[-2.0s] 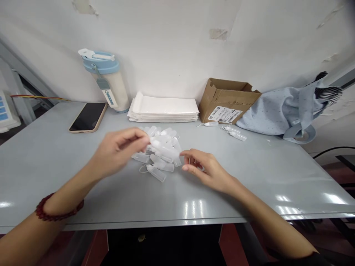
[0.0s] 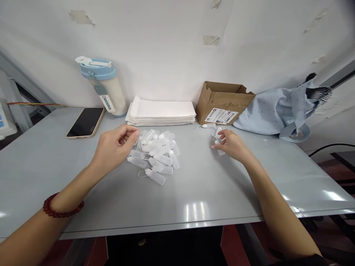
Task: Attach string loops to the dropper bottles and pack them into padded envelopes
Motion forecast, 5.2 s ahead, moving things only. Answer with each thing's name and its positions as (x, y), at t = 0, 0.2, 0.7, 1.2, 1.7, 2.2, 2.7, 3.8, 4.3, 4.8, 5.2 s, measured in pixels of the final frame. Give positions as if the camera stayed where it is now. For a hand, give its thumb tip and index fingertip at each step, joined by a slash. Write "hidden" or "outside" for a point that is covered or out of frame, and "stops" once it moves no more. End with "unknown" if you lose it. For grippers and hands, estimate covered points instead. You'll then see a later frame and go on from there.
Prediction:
translucent dropper bottle: (220, 149) (219, 149) (198, 151) (190, 164) (186, 166) (187, 167) (187, 168) (188, 172) (187, 170) stops
left hand: (138, 133)/(138, 134) (142, 137)/(144, 138) (161, 155)/(164, 157) (165, 160)/(166, 165) (168, 165)/(169, 170) (168, 167)/(169, 172) (169, 170)/(169, 177) (170, 175)/(170, 181) (170, 173)/(171, 175) (169, 173)/(172, 178) (169, 172)/(171, 178)
right hand: (213, 146)/(217, 137) (214, 149)/(217, 145) (198, 154)/(193, 152) (189, 167)/(182, 166) (185, 169)/(177, 166) (185, 169)/(177, 167) (185, 171)/(177, 170) (185, 176)/(174, 173) (185, 174)/(175, 170) (183, 176)/(174, 172) (182, 175)/(173, 171)

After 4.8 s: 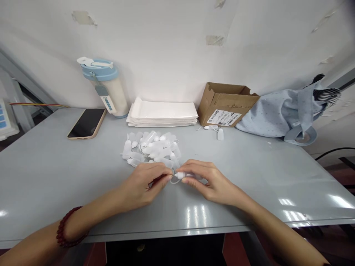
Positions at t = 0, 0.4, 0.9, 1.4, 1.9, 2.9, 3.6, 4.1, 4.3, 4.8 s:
translucent dropper bottle: (187, 176) (187, 176) (190, 171) (186, 174) (139, 126) hidden (91, 156) stops
translucent dropper bottle: (220, 134) (220, 134) (220, 134) (220, 134) (220, 134) (220, 137) (198, 153) (182, 168) (184, 165) (188, 163)
left hand: (169, 177)/(172, 182) (169, 176)/(172, 182) (169, 174)/(173, 175) (168, 175)/(172, 179) (125, 135)/(124, 140) (142, 149)/(138, 156) (165, 173)/(167, 174) (172, 182)/(178, 180) (168, 177)/(173, 178) (161, 162)/(170, 159)
right hand: (184, 180)/(175, 176) (183, 179)/(174, 175) (187, 175)/(176, 169) (183, 179)/(172, 171) (202, 150)/(197, 145) (216, 139)/(216, 134) (195, 154)/(195, 154) (183, 170)/(179, 168) (182, 169)/(181, 165) (186, 167)/(184, 158)

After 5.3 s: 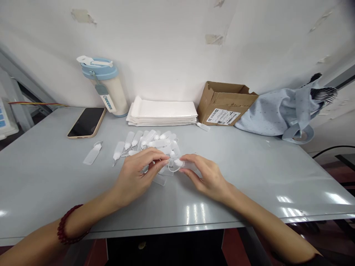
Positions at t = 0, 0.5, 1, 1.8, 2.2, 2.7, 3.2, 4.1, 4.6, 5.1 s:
translucent dropper bottle: (185, 164) (185, 163) (185, 164) (184, 167) (183, 168) (185, 164) (182, 169) (180, 170) (178, 157) hidden
left hand: (166, 160)/(169, 162) (166, 161)/(169, 162) (166, 162)/(170, 163) (168, 165)/(172, 168) (169, 166)/(173, 170) (168, 163)/(173, 163) (169, 166)/(172, 171) (170, 167)/(173, 173) (164, 162)/(166, 167) (143, 140)/(144, 138)
right hand: (183, 170)/(180, 162) (184, 170)/(180, 161) (184, 170)/(179, 162) (186, 171)/(178, 166) (184, 173)/(177, 169) (186, 168)/(179, 163) (186, 171)/(176, 168) (183, 173)/(175, 170) (184, 164)/(180, 153) (201, 141)/(201, 131)

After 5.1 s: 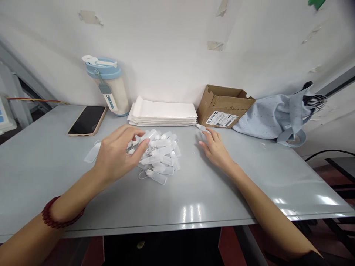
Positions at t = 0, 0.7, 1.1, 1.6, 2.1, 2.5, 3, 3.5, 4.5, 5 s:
translucent dropper bottle: (201, 128) (201, 128) (204, 129) (209, 134) (193, 150) (194, 152) (194, 154) (192, 157) stops
left hand: (146, 139)/(147, 137) (154, 145)/(156, 144) (156, 150)/(160, 149) (159, 152)/(164, 147) (163, 155)/(168, 157) (163, 156)/(167, 156) (163, 156)/(167, 157) (164, 158)/(170, 160) (166, 161)/(171, 164) (166, 164)/(173, 165)
right hand: (201, 142)/(200, 132) (200, 138)/(200, 133) (201, 138)/(198, 135) (207, 141)/(206, 143) (196, 158)/(190, 162) (195, 160)/(189, 165) (194, 163)/(187, 168) (192, 166)/(184, 170) (198, 164)/(189, 172) (197, 166)/(187, 174)

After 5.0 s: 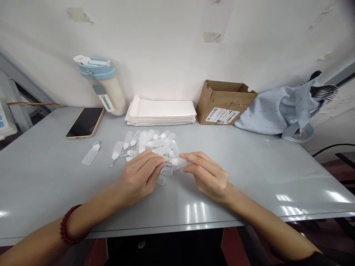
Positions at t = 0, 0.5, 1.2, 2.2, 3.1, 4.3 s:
translucent dropper bottle: (181, 162) (185, 161) (169, 143) hidden hidden hidden
white padded envelope: (162, 107) (162, 107) (162, 107) (156, 109) (162, 110) (172, 119)
left hand: (163, 164)/(170, 166) (162, 165)/(168, 163) (148, 147)/(151, 149) unknown
right hand: (195, 166)/(184, 174) (197, 164)/(188, 175) (185, 154)/(182, 150) (163, 124)/(160, 103) (168, 129)/(169, 104) (180, 135)/(184, 110)

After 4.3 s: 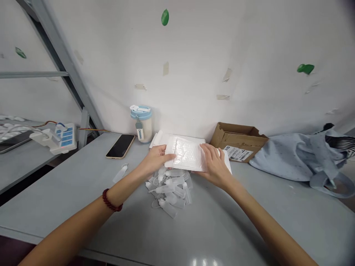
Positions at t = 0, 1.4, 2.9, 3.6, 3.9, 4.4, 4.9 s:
white padded envelope: (201, 160) (208, 171) (201, 178) (210, 167) (203, 174) (201, 179) (200, 179)
white padded envelope: (189, 153) (181, 147) (180, 142) stops
white padded envelope: (221, 162) (248, 187) (243, 200) stops
translucent dropper bottle: hidden hidden hidden (162, 165) (160, 155) (179, 175) hidden
left hand: (177, 156)/(180, 153) (163, 144)/(163, 140) (178, 169)/(179, 162) (168, 168)/(163, 164) (165, 156)/(161, 154) (185, 179)/(188, 185) (181, 174)/(185, 177)
right hand: (194, 167)/(199, 145) (213, 181)/(209, 163) (207, 190)/(203, 170) (214, 178)/(216, 161) (208, 187)/(207, 167) (204, 188)/(203, 170) (203, 188)/(202, 171)

